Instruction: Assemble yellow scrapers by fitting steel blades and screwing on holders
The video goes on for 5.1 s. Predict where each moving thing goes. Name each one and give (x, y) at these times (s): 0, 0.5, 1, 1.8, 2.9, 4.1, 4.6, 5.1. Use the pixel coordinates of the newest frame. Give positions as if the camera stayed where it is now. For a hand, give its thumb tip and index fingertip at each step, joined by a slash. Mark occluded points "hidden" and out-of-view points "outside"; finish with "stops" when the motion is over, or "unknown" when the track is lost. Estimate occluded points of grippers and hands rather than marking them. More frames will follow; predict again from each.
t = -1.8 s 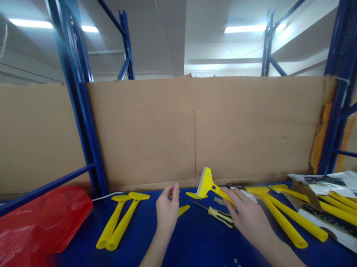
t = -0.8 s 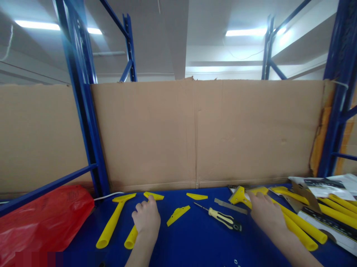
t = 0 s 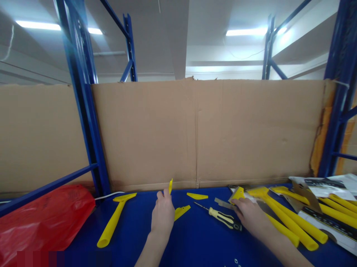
yellow scraper handle: (166, 211) (180, 213) (182, 218) (192, 227) (206, 236) (217, 233) (221, 231) (223, 231)
steel blade: (226, 205) (228, 207) (219, 195) (213, 195) (209, 206) (208, 200) (208, 199) (210, 197)
left hand: (167, 199)/(168, 193) (187, 192)/(182, 190) (190, 188)/(187, 193) (202, 207)/(198, 196) (211, 210)/(210, 205) (207, 198)/(208, 201) (206, 197)/(208, 200) (189, 185)/(193, 194)
right hand: (239, 207)/(230, 204) (239, 214)/(234, 214) (225, 201)/(224, 204) (220, 202)/(222, 205) (212, 208)/(216, 209) (214, 201)/(216, 209) (210, 211)/(210, 217) (212, 210)/(211, 217)

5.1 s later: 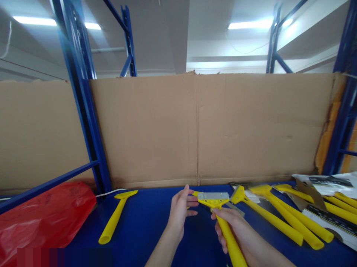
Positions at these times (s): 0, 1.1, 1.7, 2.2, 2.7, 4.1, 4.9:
yellow scraper handle: (226, 230) (226, 230) (225, 231) (222, 234) (221, 236) (223, 234) (222, 232)
steel blade: (214, 196) (214, 195) (212, 198) (212, 201) (211, 199) (209, 200) (208, 200)
yellow blade holder plate: hidden (187, 206) (186, 187) (205, 195) (210, 203) (213, 205) (212, 205)
left hand: (190, 183)/(194, 191) (183, 208)/(188, 206) (183, 187)/(186, 185) (205, 192)/(202, 192) (208, 196)/(206, 198) (211, 204)/(210, 199) (214, 204)/(206, 203)
right hand: (214, 208)/(213, 215) (213, 208)/(213, 214) (214, 213)/(212, 216) (211, 215)/(210, 222) (208, 217)/(208, 225) (210, 206)/(210, 224) (212, 209)/(210, 227)

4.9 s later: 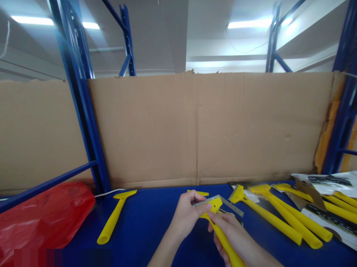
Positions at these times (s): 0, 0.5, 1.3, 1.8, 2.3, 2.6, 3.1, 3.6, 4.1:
yellow scraper handle: (220, 232) (222, 232) (225, 229) (225, 230) (225, 229) (226, 229) (226, 229) (227, 230) (232, 225)
steel blade: (207, 200) (210, 198) (212, 194) (212, 195) (213, 195) (213, 194) (213, 195) (213, 195) (219, 190)
yellow blade holder plate: (211, 205) (210, 205) (214, 200) (214, 201) (213, 201) (213, 200) (213, 201) (214, 200) (220, 195)
left hand: (212, 204)/(205, 203) (209, 197)/(206, 200) (204, 198)/(204, 194) (206, 201)/(205, 195) (201, 193)/(204, 193) (201, 193)/(204, 193) (203, 198)/(204, 194) (202, 192)/(197, 202) outside
right hand: (211, 209)/(208, 226) (209, 209)/(210, 225) (214, 205)/(213, 216) (212, 203)/(214, 219) (214, 204)/(213, 216) (213, 202)/(214, 218) (214, 204)/(214, 218) (214, 203)/(215, 216) (219, 198)/(220, 210)

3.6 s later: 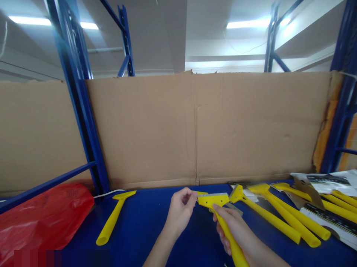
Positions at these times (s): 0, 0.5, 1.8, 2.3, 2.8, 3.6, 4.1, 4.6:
yellow scraper handle: (226, 229) (231, 225) (229, 226) (226, 229) (225, 228) (232, 223) (239, 222) (196, 173)
steel blade: (213, 195) (218, 190) (217, 192) (214, 193) (211, 196) (216, 195) (210, 194) (204, 194)
yellow blade holder plate: (214, 200) (219, 195) (218, 197) (215, 199) (212, 201) (217, 198) (215, 199) (201, 192)
left hand: (201, 192)/(197, 202) (230, 266)/(237, 266) (210, 209)/(213, 213) (203, 198)/(204, 201) (206, 203)/(203, 196) (203, 208)/(212, 199) (202, 203)/(209, 200) (194, 197)/(197, 197)
right hand: (214, 203)/(214, 216) (218, 198)/(219, 210) (215, 200)/(216, 212) (212, 202)/(213, 215) (211, 204)/(211, 218) (217, 200)/(217, 213) (219, 194)/(214, 213) (211, 224)/(216, 232)

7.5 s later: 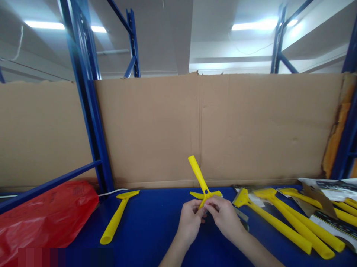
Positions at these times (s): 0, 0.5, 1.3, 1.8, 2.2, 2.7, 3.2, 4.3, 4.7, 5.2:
yellow scraper handle: (200, 178) (201, 179) (192, 178) (188, 177) stops
steel blade: hidden hidden (206, 197) (203, 195) (199, 194) stops
yellow blade holder plate: (210, 197) (210, 197) (202, 195) (200, 194) (196, 193) stops
yellow and black screwdriver: hidden hidden (219, 215) (225, 215) (226, 202) (224, 207) stops
left hand: (212, 204)/(209, 207) (212, 204)/(210, 208) (203, 203)/(201, 200) (198, 202)/(198, 198) (193, 202)/(194, 197) (198, 202)/(196, 199) (196, 202)/(196, 200) (197, 202)/(195, 201) (196, 203)/(195, 201) (194, 204)/(195, 202)
right hand: (208, 204)/(203, 209) (209, 204)/(205, 207) (219, 207)/(219, 207) (233, 218)/(225, 214) (231, 203)/(231, 203) (227, 207)/(227, 208) (225, 208)/(223, 207) (228, 205)/(226, 196) (229, 206)/(228, 192) (230, 206)/(227, 192)

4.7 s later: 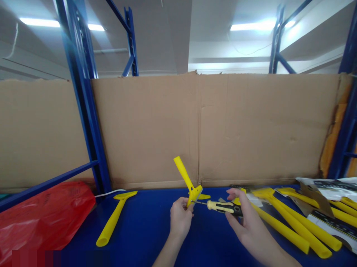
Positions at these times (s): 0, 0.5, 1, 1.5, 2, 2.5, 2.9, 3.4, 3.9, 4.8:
right hand: (227, 207)/(226, 193) (228, 206)/(225, 192) (228, 209)/(224, 193) (227, 210)/(224, 194) (227, 208)/(227, 197) (226, 210)/(225, 195) (226, 202)/(224, 203) (226, 203)/(225, 199) (229, 200)/(228, 191) (228, 202)/(226, 190)

